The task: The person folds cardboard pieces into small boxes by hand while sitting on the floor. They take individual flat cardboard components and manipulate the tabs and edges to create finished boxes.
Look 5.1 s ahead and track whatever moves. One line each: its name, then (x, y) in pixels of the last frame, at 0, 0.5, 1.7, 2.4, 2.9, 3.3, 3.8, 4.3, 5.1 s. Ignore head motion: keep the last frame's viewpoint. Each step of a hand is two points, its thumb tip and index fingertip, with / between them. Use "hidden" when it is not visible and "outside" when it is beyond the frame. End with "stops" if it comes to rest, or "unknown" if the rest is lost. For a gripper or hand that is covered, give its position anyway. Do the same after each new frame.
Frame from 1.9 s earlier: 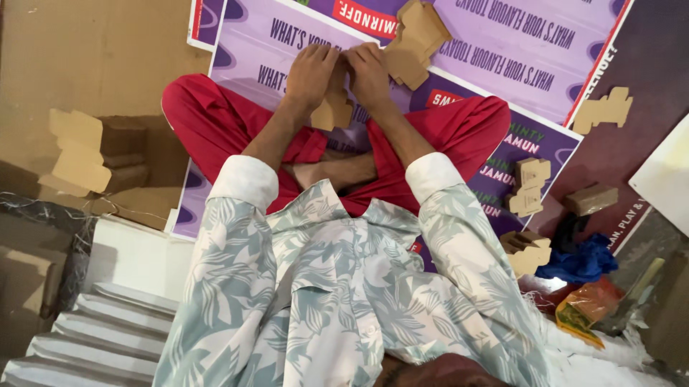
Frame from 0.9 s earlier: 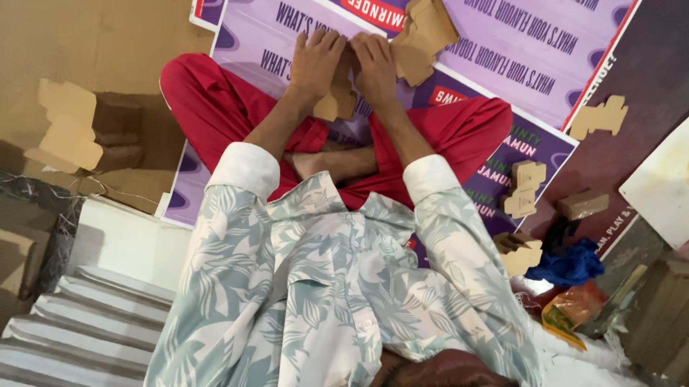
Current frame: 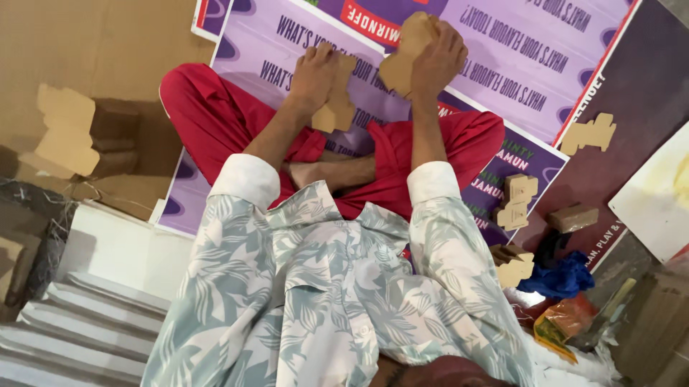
brown cardboard box blank: hidden hidden (336, 100) (403, 58) (410, 65) (410, 65) hidden hidden hidden
brown cardboard box blank: hidden hidden hidden (337, 99) (336, 102) (333, 97) (414, 61) (414, 61) hidden
brown cardboard box blank: hidden hidden hidden hidden hidden hidden (334, 98) (335, 102) (398, 60)
left hand: (330, 73)/(336, 54) (332, 74)/(338, 59) (331, 72)/(341, 59) (326, 78)/(336, 51) (325, 80)/(334, 61) (322, 113)/(330, 85) (328, 76)/(330, 67) (324, 79)/(330, 73) (327, 97)/(326, 79)
right hand: (421, 44)/(424, 23) (352, 77)/(351, 58) (349, 86)/(349, 64) (424, 48)/(431, 25) (351, 81)/(347, 69) (343, 102)/(339, 87) (382, 66)/(383, 53) (354, 91)/(346, 76) (410, 58)/(416, 42)

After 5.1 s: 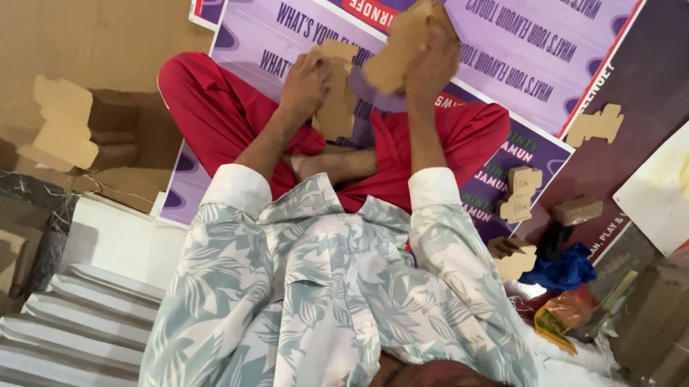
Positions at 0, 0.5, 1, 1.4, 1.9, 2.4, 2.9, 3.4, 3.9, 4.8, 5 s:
brown cardboard box blank: (335, 90) (336, 92) (333, 91) (407, 45) (406, 52) (406, 52) hidden hidden hidden hidden hidden
brown cardboard box blank: hidden hidden hidden (334, 89) (335, 92) (333, 94) (403, 45) (418, 54) (431, 50) hidden hidden
brown cardboard box blank: hidden hidden hidden hidden hidden hidden (332, 88) (331, 89) (334, 89) (433, 49) (433, 49)
left hand: (328, 87)/(327, 68) (322, 75)/(326, 65) (321, 108)/(328, 84) (322, 86)/(327, 66) (322, 75)/(335, 63) (311, 85)/(318, 78) (304, 87)/(317, 65) (306, 92)/(318, 67) (312, 87)/(324, 59) (322, 66)/(332, 43) (324, 66)/(336, 48)
right hand: (413, 46)/(420, 30) (352, 86)/(345, 68) (341, 101)/(336, 85) (435, 40)/(444, 25) (348, 76)/(346, 67) (342, 76)/(340, 63) (437, 26)/(447, 27) (450, 28)/(469, 20) (347, 76)/(341, 65) (355, 61)/(347, 43) (351, 63)/(347, 49)

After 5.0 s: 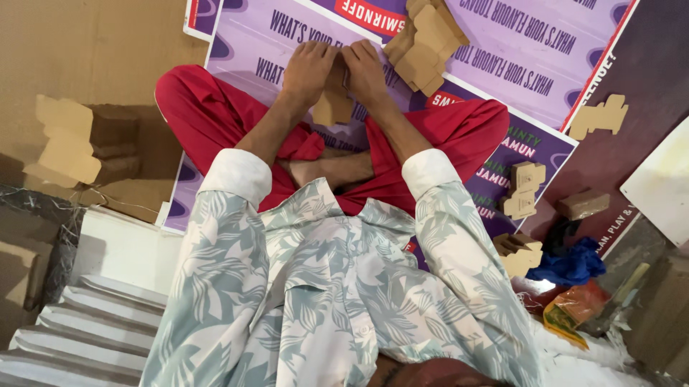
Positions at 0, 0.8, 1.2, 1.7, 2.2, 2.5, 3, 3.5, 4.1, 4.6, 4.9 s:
brown cardboard box blank: hidden (333, 85) (335, 90) (383, 58) (412, 49) (412, 49) (412, 49) hidden hidden hidden hidden
brown cardboard box blank: hidden hidden hidden (332, 84) (332, 90) (332, 97) (333, 89) (407, 46) (407, 46) hidden hidden
brown cardboard box blank: hidden hidden hidden hidden hidden hidden hidden (333, 97) (331, 90) (414, 39) (414, 39)
left hand: (320, 69)/(331, 51) (334, 80)/(328, 48) (327, 75)/(332, 59) (319, 71)/(329, 45) (320, 64)/(327, 46) (326, 66)/(333, 55) (319, 74)/(321, 49) (322, 71)/(332, 50) (317, 81)/(324, 68) (325, 62)/(330, 51) (326, 69)/(330, 60)
right hand: (346, 65)/(342, 51) (371, 49)/(368, 34) (344, 67)/(340, 54) (404, 31)/(408, 24) (348, 68)/(338, 46) (345, 76)/(342, 56) (353, 64)/(352, 55) (344, 76)/(340, 55) (338, 87)/(333, 69) (365, 59)/(367, 46) (345, 87)/(339, 62)

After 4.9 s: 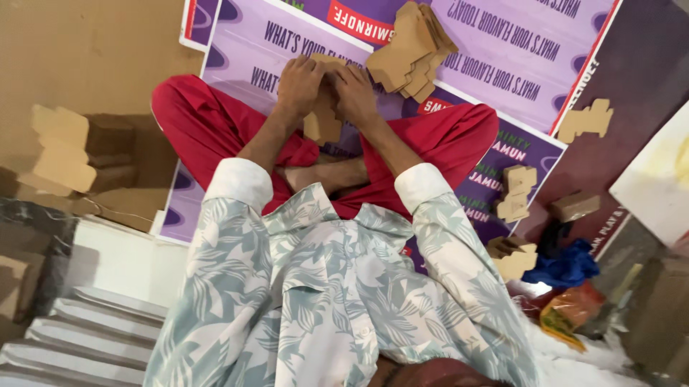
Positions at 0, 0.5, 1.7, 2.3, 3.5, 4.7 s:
brown cardboard box blank: hidden hidden (324, 102) (338, 93) (397, 58) hidden
left hand: (319, 78)/(322, 70) (314, 97)/(320, 82) (314, 92)/(318, 79) (300, 88)/(301, 63) (316, 74)/(323, 56) (311, 78)/(321, 56)
right hand: (338, 95)/(332, 72) (333, 100)/(327, 80) (337, 99)/(330, 77) (353, 66)/(353, 52) (343, 74)/(334, 55) (338, 73)/(331, 54)

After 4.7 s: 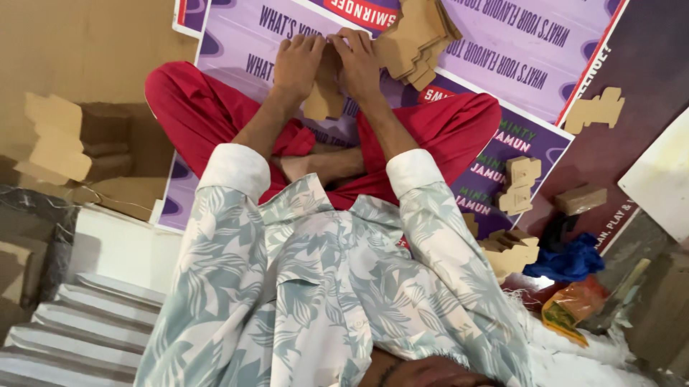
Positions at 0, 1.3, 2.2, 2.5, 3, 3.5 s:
brown cardboard box blank: hidden (330, 84) (359, 68) (403, 35) stops
left hand: (310, 65)/(320, 41) (319, 72)/(324, 40) (315, 80)/(325, 38) (316, 74)/(322, 44) (321, 69)/(327, 50) (314, 69)/(308, 61)
right hand: (338, 59)/(330, 39) (346, 55)/(341, 36) (381, 37)/(383, 14) (375, 42)/(378, 23) (339, 62)/(335, 49) (329, 65)/(327, 55)

